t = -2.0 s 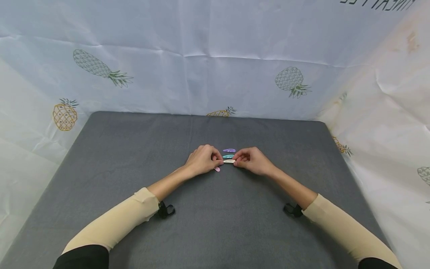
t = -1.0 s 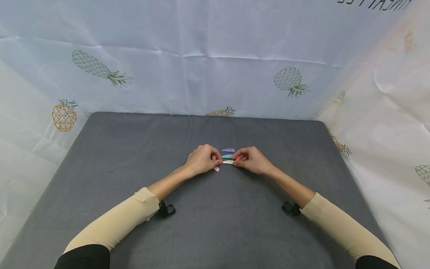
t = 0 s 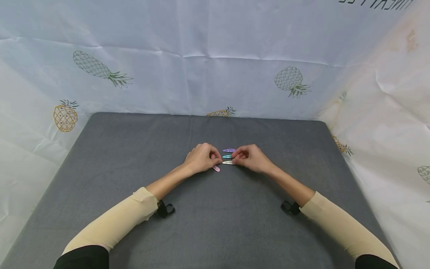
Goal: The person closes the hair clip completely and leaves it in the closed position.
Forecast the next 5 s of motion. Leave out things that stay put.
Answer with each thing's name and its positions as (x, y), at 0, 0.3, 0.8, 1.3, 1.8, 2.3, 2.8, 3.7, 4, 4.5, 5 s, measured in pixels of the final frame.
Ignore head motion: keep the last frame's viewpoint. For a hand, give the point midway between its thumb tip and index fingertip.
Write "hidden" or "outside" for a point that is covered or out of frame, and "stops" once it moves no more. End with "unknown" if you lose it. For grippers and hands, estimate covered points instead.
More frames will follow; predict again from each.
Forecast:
green hair clip: hidden hidden (214, 155) (214, 155) (212, 152) (211, 151) (211, 153) (211, 153) (211, 151) (210, 141) (211, 139)
left hand: (221, 162) (219, 160) (216, 156) (210, 150) (209, 148) (208, 150) (208, 151) (207, 152) (206, 149) (206, 139) (207, 137)
right hand: (233, 161) (231, 159) (225, 155) (219, 155) (215, 155) (212, 155) (213, 156) (212, 155) (212, 152) (211, 144) (213, 142)

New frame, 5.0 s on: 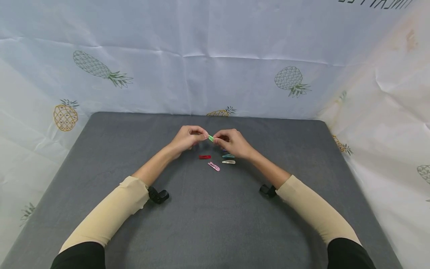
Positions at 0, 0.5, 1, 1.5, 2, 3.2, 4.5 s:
green hair clip: (211, 138) (212, 138) (212, 138) (213, 138) (213, 138) (213, 144) (213, 148)
left hand: (207, 136) (207, 137) (207, 138) (206, 140) (206, 140) (205, 146) (207, 149)
right hand: (213, 141) (215, 142) (216, 140) (217, 139) (217, 140) (217, 146) (217, 150)

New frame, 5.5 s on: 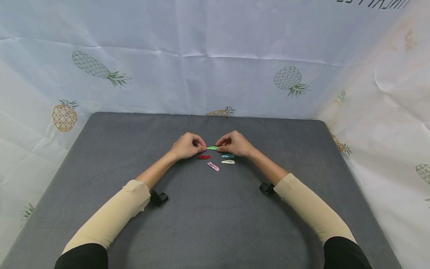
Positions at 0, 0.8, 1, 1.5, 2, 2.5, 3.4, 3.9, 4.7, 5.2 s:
left hand: (205, 149) (200, 153) (200, 154) (198, 155) (197, 158) (198, 159) (198, 159) (198, 158) (199, 154) (202, 153)
right hand: (216, 149) (210, 150) (208, 152) (207, 155) (206, 157) (205, 159) (206, 160) (205, 159) (206, 154) (208, 152)

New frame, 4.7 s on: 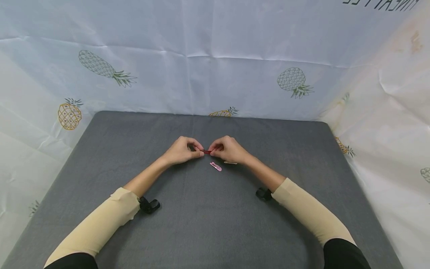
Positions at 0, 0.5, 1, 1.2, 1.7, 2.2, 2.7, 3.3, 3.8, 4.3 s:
right hand: (209, 154) (211, 152) (213, 149) (214, 148) (214, 148) (214, 147) (215, 150) (217, 151) stops

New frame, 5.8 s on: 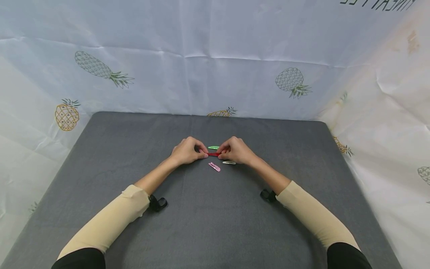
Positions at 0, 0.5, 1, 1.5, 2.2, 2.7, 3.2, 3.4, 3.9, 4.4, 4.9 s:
pink hair clip: (214, 167) (214, 167) (214, 167) (214, 167) (214, 167) (214, 167) (213, 168) (213, 169) (213, 169) (213, 163) (214, 156)
left hand: (207, 156) (207, 156) (207, 156) (207, 158) (208, 164) (210, 166) (209, 168) (209, 168) (208, 170) (211, 167) (211, 158)
right hand: (218, 157) (217, 157) (217, 157) (217, 158) (217, 167) (217, 171) (217, 172) (217, 172) (217, 172) (216, 165) (216, 158)

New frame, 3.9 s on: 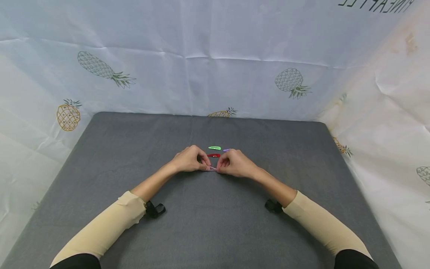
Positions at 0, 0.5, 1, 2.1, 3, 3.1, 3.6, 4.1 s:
pink hair clip: (213, 168) (214, 162) (214, 155) (214, 152) (215, 153) (215, 154) (213, 156) (213, 159)
left hand: (209, 170) (211, 166) (211, 158) (209, 154) (208, 156) (208, 156) (207, 157) (208, 159)
right hand: (217, 172) (216, 164) (216, 157) (218, 155) (218, 156) (218, 156) (217, 159) (216, 161)

